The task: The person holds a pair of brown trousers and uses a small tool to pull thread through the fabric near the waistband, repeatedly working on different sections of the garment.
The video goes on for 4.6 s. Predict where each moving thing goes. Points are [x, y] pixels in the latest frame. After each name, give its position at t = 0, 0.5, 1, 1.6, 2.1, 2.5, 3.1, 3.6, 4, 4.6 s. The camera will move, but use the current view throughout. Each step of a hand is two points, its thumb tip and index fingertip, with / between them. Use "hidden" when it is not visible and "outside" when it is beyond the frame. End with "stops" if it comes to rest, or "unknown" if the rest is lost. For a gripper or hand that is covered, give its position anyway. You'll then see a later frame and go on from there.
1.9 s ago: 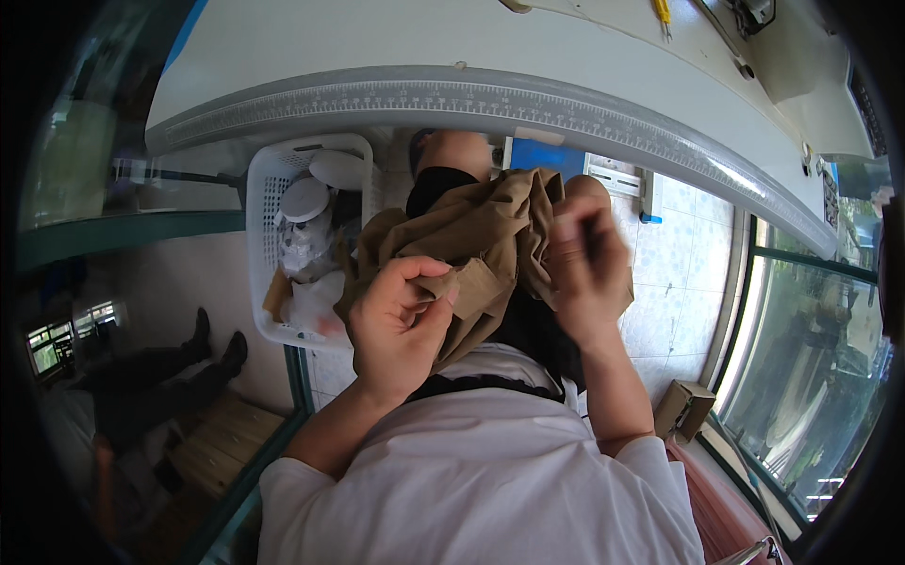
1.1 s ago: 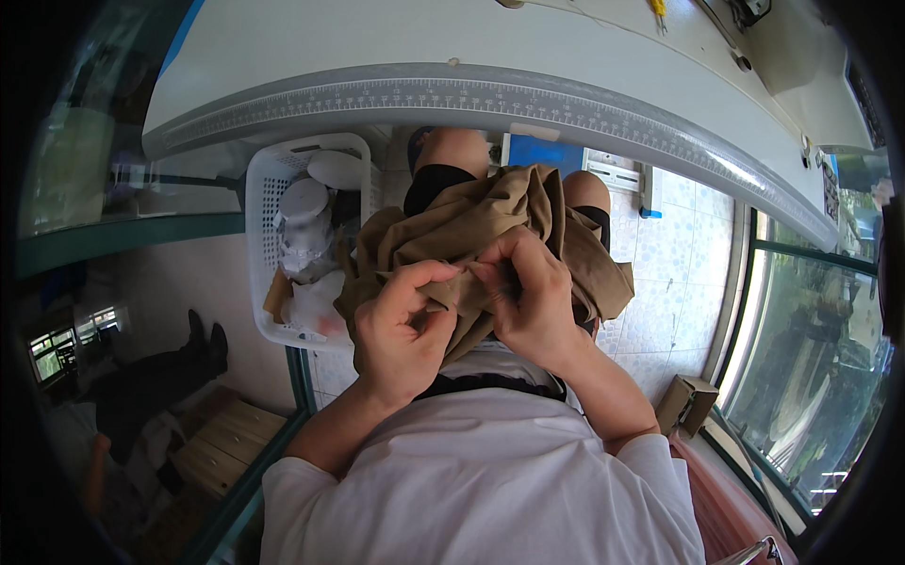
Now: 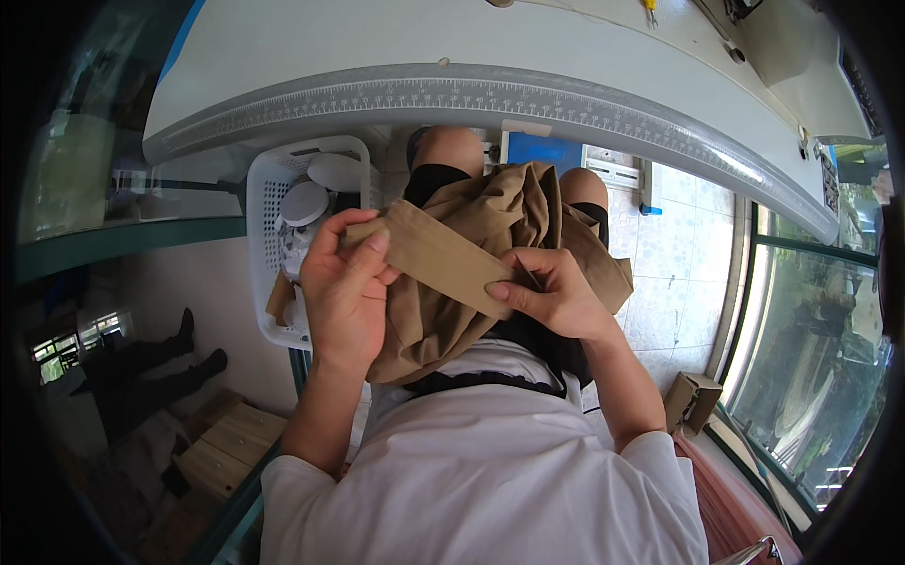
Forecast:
brown trousers: [470, 261] [489, 251] [491, 247] [493, 244] [502, 241] stops
red-handled thread snips: [529, 275] [572, 273] [588, 286] [580, 284] [573, 282] [558, 280] [572, 281] [659, 254] [534, 303] [561, 309]
left hand: [376, 238]/[370, 214] [441, 258]/[442, 208] [488, 267]/[492, 221] [490, 261]/[484, 200] [498, 268]/[488, 202] [493, 280]/[484, 222] [493, 268]/[483, 214] [489, 272]/[480, 210] [495, 261]/[488, 201] [498, 255]/[489, 196]
right hand: [497, 289]/[492, 283] [532, 279]/[526, 276] [542, 265]/[550, 254] [626, 227]/[621, 242] [535, 259]/[551, 255] [538, 253]/[546, 255] [532, 259]/[548, 255] [625, 231]/[616, 246] [525, 277]/[525, 269] [526, 279]/[537, 269]

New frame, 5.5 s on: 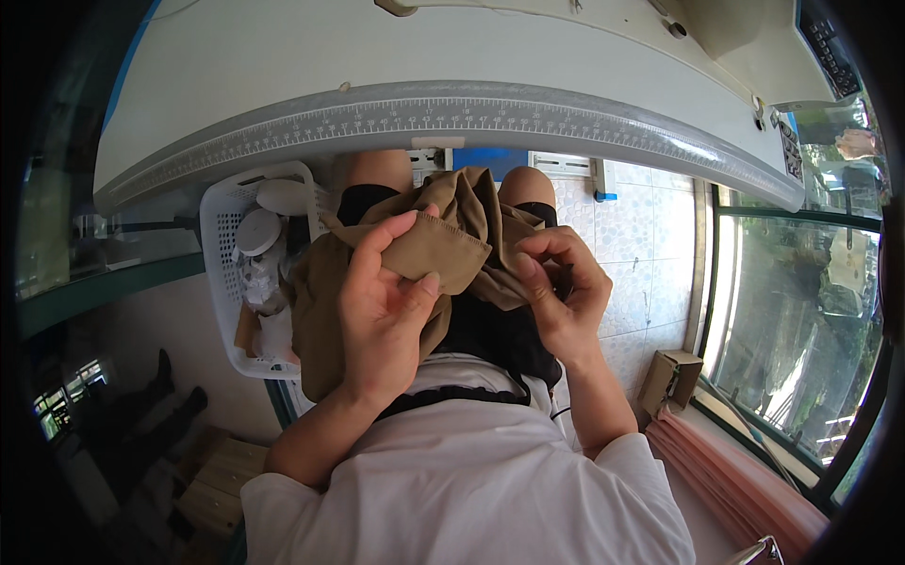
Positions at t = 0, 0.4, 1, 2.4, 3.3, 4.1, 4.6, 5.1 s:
red-handled thread snips: [560, 280] [532, 274] [556, 271] [479, 275] [479, 269] [487, 290] [538, 292] [522, 281]
right hand: [518, 259]/[525, 258] [481, 265]/[478, 246] [505, 262]/[492, 251] [478, 288]/[472, 247] [501, 263]/[494, 230] [481, 265]/[483, 255] [494, 265]/[508, 264] [498, 249]/[511, 253]

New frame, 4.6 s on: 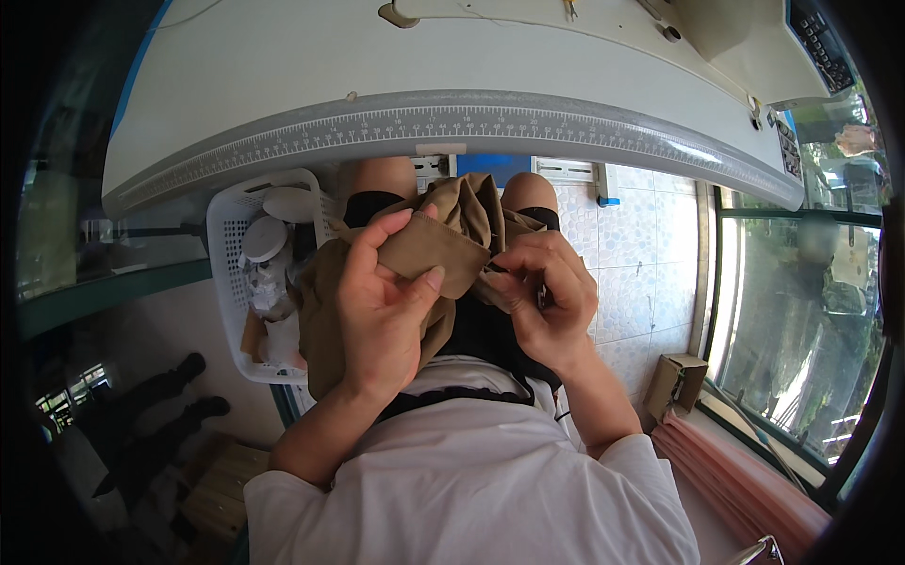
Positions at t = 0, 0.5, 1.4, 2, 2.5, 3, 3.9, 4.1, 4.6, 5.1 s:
brown trousers: [436, 257] [437, 257] [436, 260] [442, 257] [439, 256] [428, 261] [391, 276] [399, 270] [384, 295] [389, 300]
red-handled thread snips: [542, 294] [526, 283] [600, 263] [531, 291] [504, 305] [560, 268] [459, 289] [437, 275] [446, 272] [440, 282]
left hand: [438, 274]/[413, 213] [443, 279]/[422, 223] [434, 269]/[420, 212] [439, 272]/[425, 215] [440, 280]/[428, 221] [440, 283]/[431, 226] [404, 347]/[425, 337] [371, 321]/[383, 307] [350, 260]/[351, 268] [373, 291]/[369, 306]
right hand: [499, 268]/[512, 266] [502, 253]/[516, 256] [545, 258]/[554, 271] [513, 263]/[522, 263] [470, 288]/[477, 283] [517, 250]/[522, 237] [420, 293]/[431, 281] [410, 288]/[414, 276] [410, 287]/[402, 275] [396, 299]/[403, 301]

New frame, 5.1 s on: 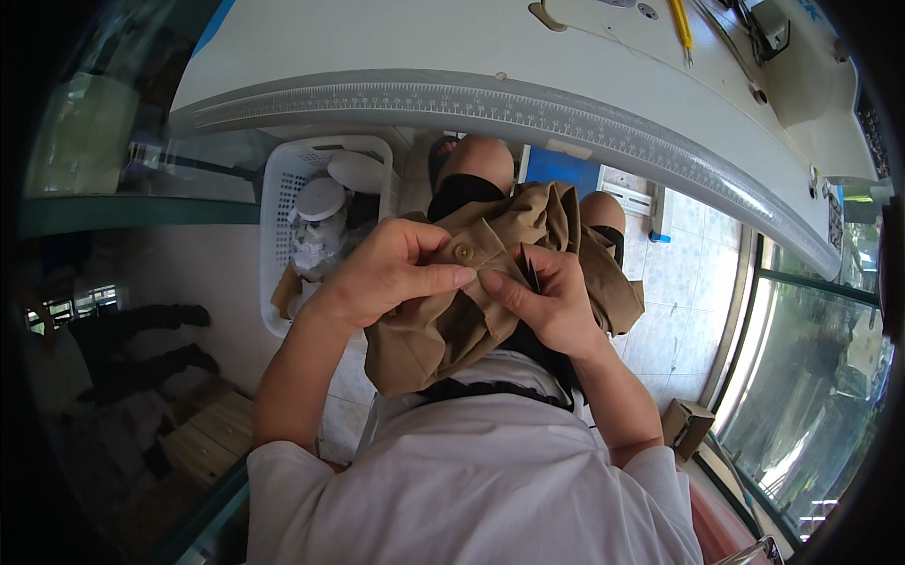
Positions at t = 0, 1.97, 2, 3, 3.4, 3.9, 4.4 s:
red-handled thread snips: [530, 273] [525, 285] [523, 290] [564, 258] [524, 261] [532, 253] [534, 253]
left hand: [467, 267]/[457, 281] [475, 244]/[465, 265] [474, 245]/[464, 265] [465, 243]/[471, 258] [470, 255]/[472, 270] [472, 287]/[471, 278] [470, 278]/[460, 288]
right hand: [485, 280]/[488, 283] [517, 312]/[533, 260] [515, 315]/[530, 262] [546, 267]/[562, 241] [502, 264]/[499, 248] [506, 266]/[505, 261] [510, 270]/[505, 263]

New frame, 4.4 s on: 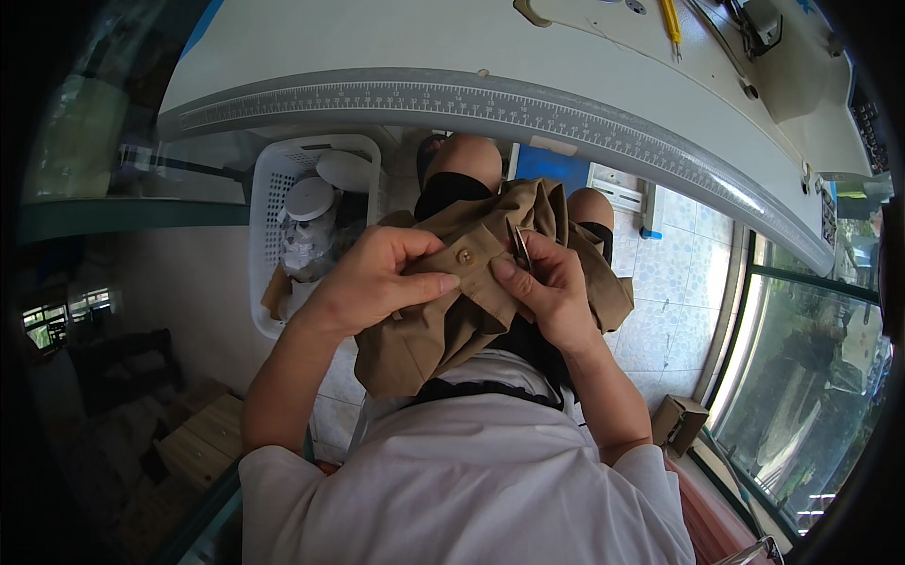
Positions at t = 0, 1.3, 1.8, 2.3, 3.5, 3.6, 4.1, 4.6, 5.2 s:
brown trousers: [474, 280] [473, 278] [484, 275] [484, 273] [485, 270] [496, 285] [507, 273] [502, 282] [508, 277]
red-handled thread snips: [520, 250] [609, 231] [661, 228] [680, 225] [585, 298] [660, 313] [584, 328] [562, 266] [602, 299]
left hand: [455, 276]/[445, 286] [435, 288]/[415, 296] [408, 265]/[393, 280] [405, 279]/[395, 266] [412, 220]/[411, 214] [403, 254]/[409, 245] [460, 267]/[465, 257] [473, 280]/[473, 249] [466, 238]/[467, 255]
right hand: [496, 267]/[491, 261] [577, 226]/[566, 224] [641, 213]/[625, 212] [668, 222]/[655, 223] [558, 304]/[556, 300] [615, 324]/[611, 321] [571, 305]/[568, 277] [537, 266]/[533, 265] [585, 290]/[586, 276]

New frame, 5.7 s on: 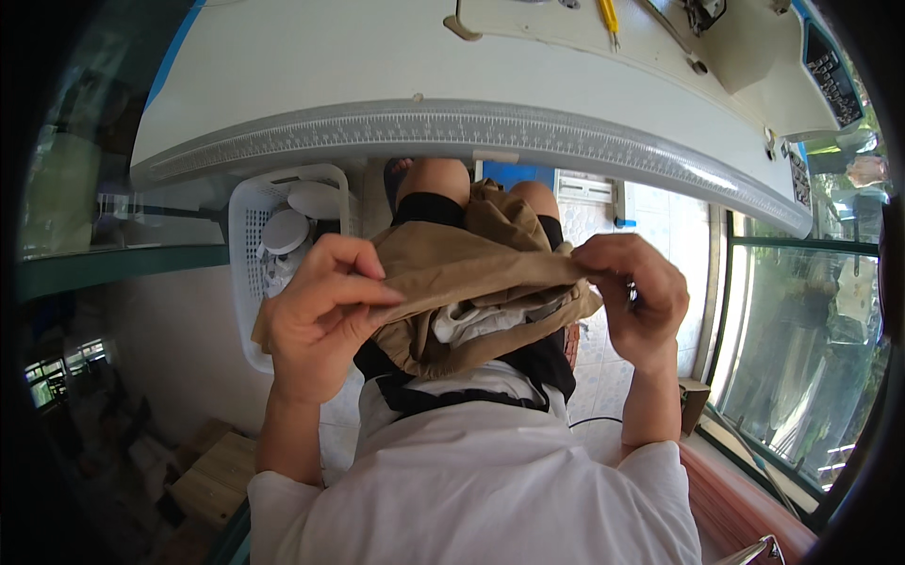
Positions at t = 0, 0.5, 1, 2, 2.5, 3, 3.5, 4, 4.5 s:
brown trousers: [474, 275] [453, 277] [450, 265] [453, 276] [476, 266] stops
red-handled thread snips: [632, 292] [659, 72] [675, 90] stops
left hand: [385, 302]/[392, 294] [380, 306]/[388, 301] [417, 299]/[417, 264] [385, 294]/[390, 275] [473, 308]/[496, 313] [517, 306]/[534, 312] [500, 304]/[512, 304] [499, 306]/[517, 302] [501, 305]/[518, 296]
right hand: [594, 271]/[587, 259] [648, 74]/[659, 50] [478, 297]/[482, 287] [488, 295]/[495, 272] [545, 280]/[543, 281] [537, 313]/[548, 296] [549, 318]/[557, 309] [615, 267]/[620, 279] [549, 317]/[559, 308]

